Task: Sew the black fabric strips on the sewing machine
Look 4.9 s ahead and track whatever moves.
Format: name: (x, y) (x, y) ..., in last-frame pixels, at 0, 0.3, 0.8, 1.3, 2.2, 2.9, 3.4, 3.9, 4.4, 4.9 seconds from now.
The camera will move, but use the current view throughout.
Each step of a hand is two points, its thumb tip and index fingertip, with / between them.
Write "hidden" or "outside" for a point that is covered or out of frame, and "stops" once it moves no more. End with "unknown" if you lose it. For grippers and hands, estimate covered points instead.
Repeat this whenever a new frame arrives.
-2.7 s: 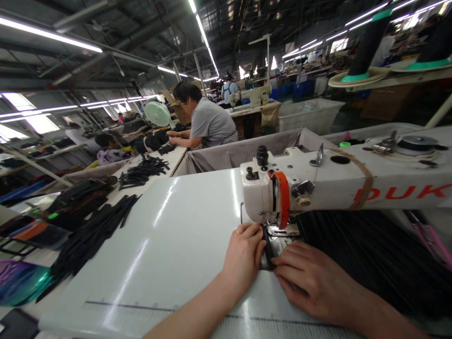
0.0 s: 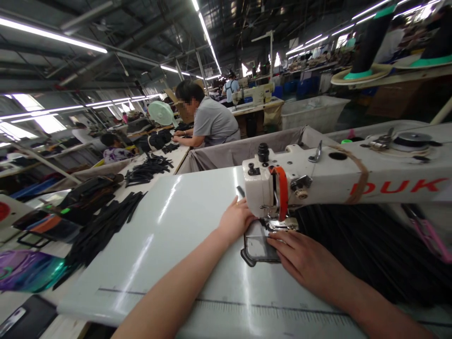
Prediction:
black fabric strip: (242, 194) (272, 272) (273, 278) (274, 280) (274, 270) (268, 240) (265, 229) (265, 227) (221, 223) (177, 218)
left hand: (255, 215)/(258, 218) (259, 238)/(262, 243) (266, 248)/(270, 236) (269, 250)/(272, 238) (265, 242)/(270, 233) (266, 243)/(270, 234) (266, 240)/(269, 243) (266, 241)/(271, 244) (277, 240)/(268, 218) (205, 230)/(204, 220)
right hand: (280, 252)/(267, 242) (277, 256)/(262, 245) (279, 259)/(267, 249) (280, 260)/(267, 250) (279, 253)/(266, 242) (279, 259)/(270, 259) (278, 250)/(267, 240) (278, 252)/(268, 240) (311, 224)/(299, 214) (328, 236)/(312, 228)

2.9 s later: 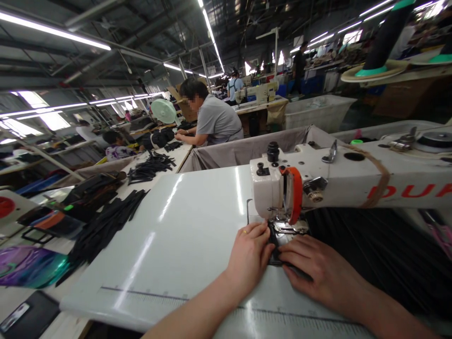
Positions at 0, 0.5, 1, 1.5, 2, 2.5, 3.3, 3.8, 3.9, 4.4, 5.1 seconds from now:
black fabric strip: (273, 242) (271, 231) (271, 229) (225, 223) (180, 217) (179, 224) stops
black fabric strip: hidden hidden hidden (322, 247) (324, 250) (292, 287) (282, 269) (280, 267) (281, 268) (280, 263) (274, 242)
left hand: (272, 245)/(277, 237) (272, 242)/(275, 246) (272, 243)/(277, 247) (283, 243)/(274, 220) (209, 231)/(207, 220) (290, 250)/(279, 249) (269, 234)/(276, 236) (269, 234)/(275, 238) (269, 235)/(274, 239) (271, 235)/(274, 242) (271, 238)/(275, 239)
right hand: (286, 263)/(277, 262) (285, 253)/(273, 243) (284, 255)/(274, 243) (320, 227)/(307, 216) (340, 241)/(323, 232) (312, 295)/(278, 284) (292, 257)/(270, 245) (293, 262)/(271, 249) (293, 262)/(271, 249) (290, 257)/(271, 245) (291, 262)/(277, 260)

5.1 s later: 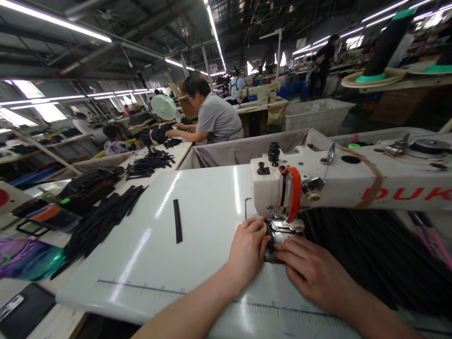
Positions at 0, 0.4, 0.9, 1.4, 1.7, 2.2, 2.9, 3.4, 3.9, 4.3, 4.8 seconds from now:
black fabric strip: (270, 240) (270, 228) (269, 228) (269, 226) (265, 222) (281, 268) (280, 276) (282, 275) (274, 250) (270, 236) (269, 230)
left hand: (268, 236)/(272, 236) (267, 234)/(273, 235) (268, 234)/(272, 234) (267, 233)/(274, 235) (260, 216)/(263, 220) (270, 247)/(273, 241) (274, 255)/(277, 243) (272, 249)/(274, 241) (269, 240)/(274, 236) (270, 242)/(274, 240) (270, 241)/(273, 246)
right hand: (287, 259)/(273, 257) (284, 246)/(270, 236) (284, 246)/(270, 235) (284, 246)/(271, 235) (284, 247)/(271, 234) (284, 254)/(270, 245) (283, 257)/(272, 249) (283, 250)/(272, 244) (285, 255)/(273, 251) (285, 257)/(272, 254) (284, 251)/(269, 239)

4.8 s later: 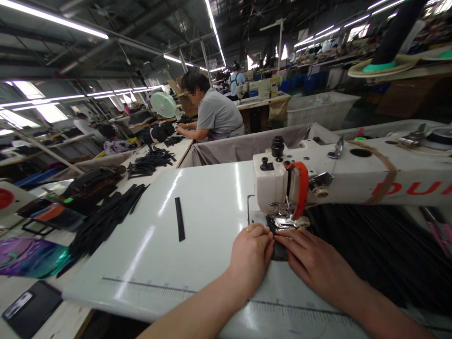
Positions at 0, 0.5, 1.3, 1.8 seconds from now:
left hand: (273, 239)/(277, 243) (271, 237)/(277, 238) (272, 237)/(278, 241) (280, 237)/(271, 218)
right hand: (288, 249)/(272, 237) (289, 247)/(272, 235) (290, 247)/(275, 238) (304, 235)/(293, 221)

